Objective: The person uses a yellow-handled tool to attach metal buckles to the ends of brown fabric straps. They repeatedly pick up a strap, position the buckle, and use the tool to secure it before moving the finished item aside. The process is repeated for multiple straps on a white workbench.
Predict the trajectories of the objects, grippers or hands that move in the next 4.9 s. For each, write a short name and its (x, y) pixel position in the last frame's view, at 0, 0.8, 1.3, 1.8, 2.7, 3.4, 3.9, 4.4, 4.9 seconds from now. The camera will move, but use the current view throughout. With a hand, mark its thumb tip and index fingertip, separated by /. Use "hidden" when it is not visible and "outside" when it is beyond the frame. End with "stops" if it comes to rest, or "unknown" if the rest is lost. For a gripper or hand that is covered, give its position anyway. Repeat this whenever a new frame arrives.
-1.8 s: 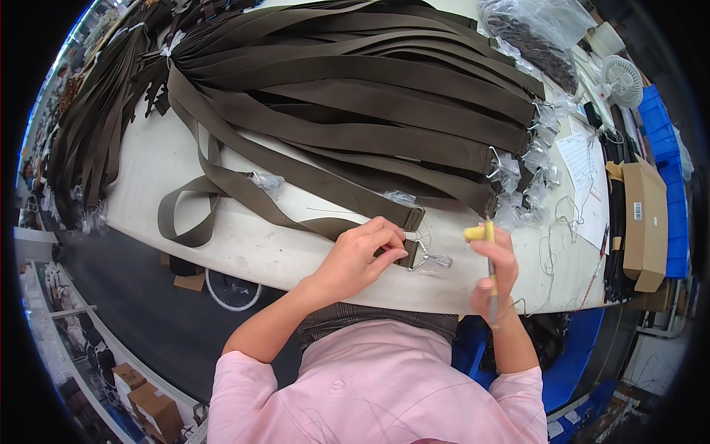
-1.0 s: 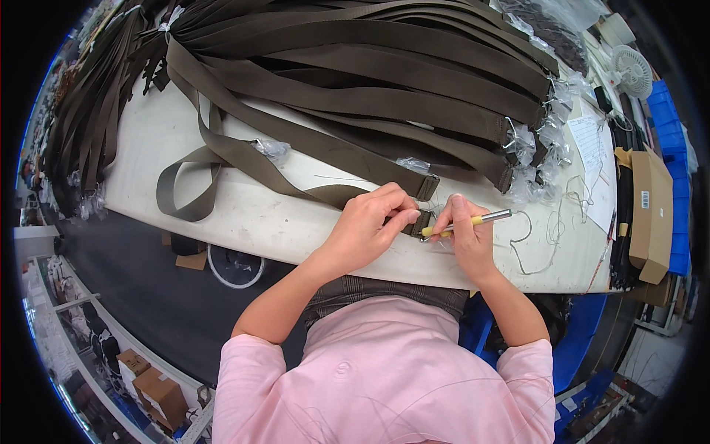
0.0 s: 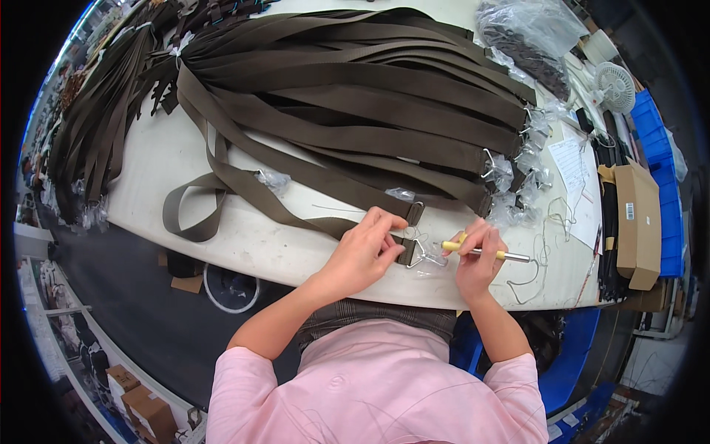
yellow-handled pen tool: (491, 254) (463, 233) (463, 232) (484, 235) (458, 251) (457, 250) (483, 234) (462, 230) (458, 231)
left hand: (397, 243)/(400, 229) (406, 229)/(398, 232) (406, 229)/(398, 232) (387, 232)/(395, 214) (372, 273)/(391, 255) (374, 273)/(389, 254) (404, 261)/(398, 243) (397, 250)/(394, 243) (391, 248)/(391, 242)
right hand: (495, 226)/(466, 251) (459, 207)/(438, 236) (455, 207)/(436, 236) (482, 210)/(458, 239) (446, 227)/(429, 258) (444, 227)/(428, 258) (486, 206)/(462, 239) (460, 204)/(438, 233) (452, 205)/(431, 235)

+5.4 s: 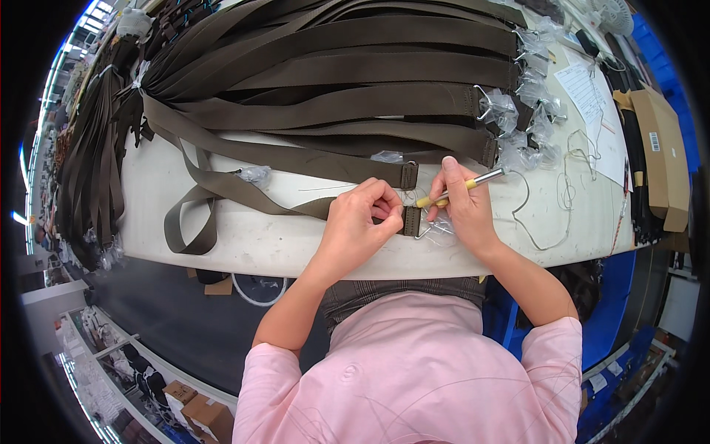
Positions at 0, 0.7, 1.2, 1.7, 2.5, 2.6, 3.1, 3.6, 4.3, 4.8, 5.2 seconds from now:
yellow-handled pen tool: (463, 186) (509, 213) (494, 218) (456, 211) (564, 220) (534, 227) (533, 200) (509, 205) (465, 232) (466, 220) (459, 220)
brown strap with metal clasp: (220, 184) (228, 185) (186, 193) stops
brown strap with metal clasp: (283, 159) (283, 159) (283, 159) (283, 159) (283, 159) (283, 159) (233, 145) (271, 141) (266, 161) stops
left hand: (396, 212)/(392, 210) (364, 216)/(370, 205) (173, 199)/(158, 187) (277, 213)/(245, 179) (489, 230)/(500, 202) (443, 208)/(450, 184) (381, 209)/(391, 207) (405, 203)/(413, 176) (356, 218)/(396, 203) (413, 206)/(424, 184) (418, 199)/(420, 189)
right hand: (450, 159)/(434, 194) (516, 203)/(493, 177) (472, 204)/(466, 196) (419, 217)/(432, 211) (522, 211)/(548, 210) (492, 228)/(520, 218) (501, 197)/(521, 194) (467, 204)/(491, 197) (441, 231)/(455, 231) (446, 223)/(451, 220) (442, 223)/(445, 218)

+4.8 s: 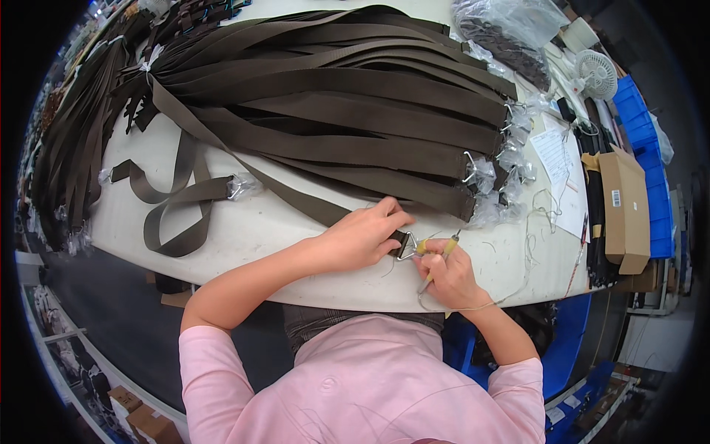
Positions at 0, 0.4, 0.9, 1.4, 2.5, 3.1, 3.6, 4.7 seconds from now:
yellow-handled pen tool: (439, 262) (432, 261) (434, 260) (473, 253) (439, 220) (438, 220) (441, 219) (447, 237)
left hand: (394, 245)/(406, 226) (397, 239)/(400, 231) (392, 231)/(390, 226) (385, 235)/(380, 234) (389, 228)/(385, 226) (388, 227)/(380, 227) (382, 215)/(381, 214) (385, 241)/(382, 237)
right hand: (420, 263)/(426, 261) (416, 263)/(420, 259) (416, 259)/(420, 255) (472, 238)/(438, 247) (420, 198)/(417, 231) (418, 200)/(415, 231) (429, 198)/(422, 228) (428, 214)/(416, 243)

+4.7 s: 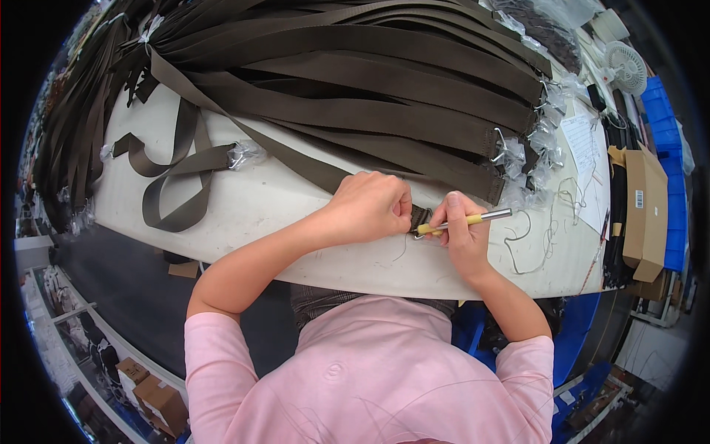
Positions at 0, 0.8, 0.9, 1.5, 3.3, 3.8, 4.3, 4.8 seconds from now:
yellow-handled pen tool: (468, 221) (463, 217) (464, 217) (489, 217) (476, 212) (476, 212) (472, 210) (492, 228)
left hand: (399, 219)/(396, 214) (399, 218)/(396, 216) (399, 218)/(395, 216) (403, 218)/(402, 212) (398, 207)/(404, 202) (400, 213)/(410, 207) (396, 208)/(407, 202) (400, 207)/(407, 191)
right hand: (449, 193)/(434, 224) (444, 191)/(431, 221) (445, 191)/(432, 221) (484, 188)/(460, 212) (468, 182)/(449, 211) (468, 182)/(449, 211) (460, 182)/(443, 207) (485, 201)/(463, 214)

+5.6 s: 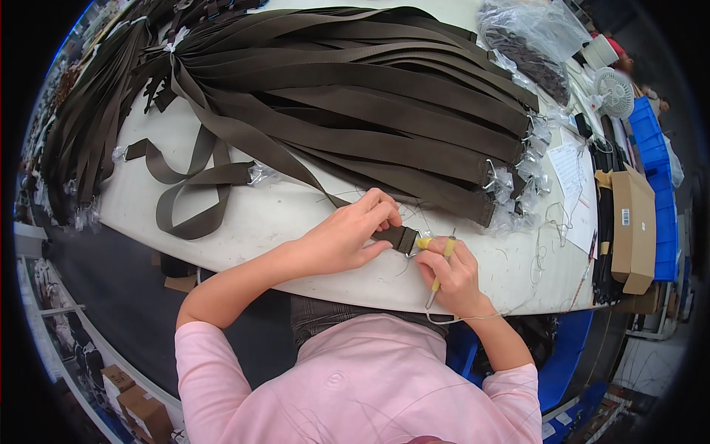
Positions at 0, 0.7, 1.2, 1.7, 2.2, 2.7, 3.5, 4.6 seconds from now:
yellow-handled pen tool: (442, 270) (456, 236) (451, 235) (490, 230) (467, 231) stops
left hand: (383, 250)/(397, 223) (393, 240)/(394, 233) (393, 238)/(395, 232) (389, 233)/(400, 211) (404, 226)/(401, 225) (405, 222)/(400, 224) (406, 215)/(400, 218) (409, 211)/(403, 215)
right hand: (420, 262)/(420, 254) (443, 211)/(425, 240) (433, 212)/(420, 238) (492, 204)/(463, 231) (464, 207)/(440, 233) (456, 208)/(435, 233) stops

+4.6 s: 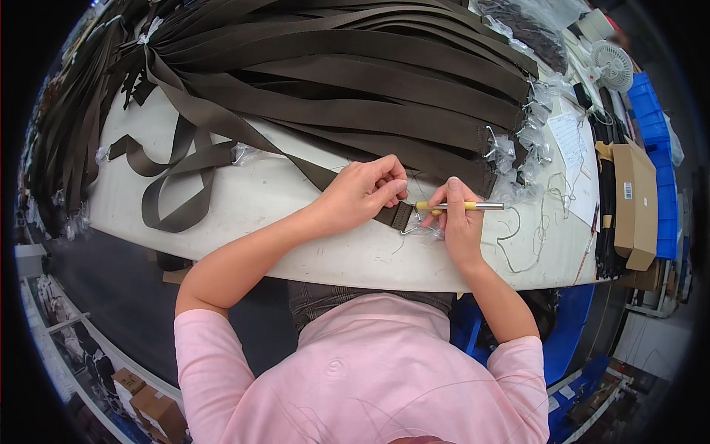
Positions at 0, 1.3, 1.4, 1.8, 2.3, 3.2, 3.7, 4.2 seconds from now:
yellow-handled pen tool: (463, 205) (451, 235) (453, 231) (451, 228) (451, 229) (479, 233) (435, 248) (438, 240)
brown strap with metal clasp: (270, 147) (233, 139) (237, 133) (243, 133) (242, 141) (301, 159) (210, 189) (198, 186)
left hand: (404, 184)/(398, 189) (389, 229)/(403, 186) (392, 234)/(406, 191) (392, 237)/(401, 188) (392, 234)/(397, 198) (430, 239)/(446, 217) (354, 247)/(340, 195) (360, 238)/(335, 194)
right hand: (454, 179)/(433, 204) (431, 223)/(424, 212) (434, 218)/(426, 209) (432, 214)/(426, 206) (430, 216)/(427, 208) (451, 225)/(453, 220) (412, 252)/(422, 248) (415, 249)/(433, 245)

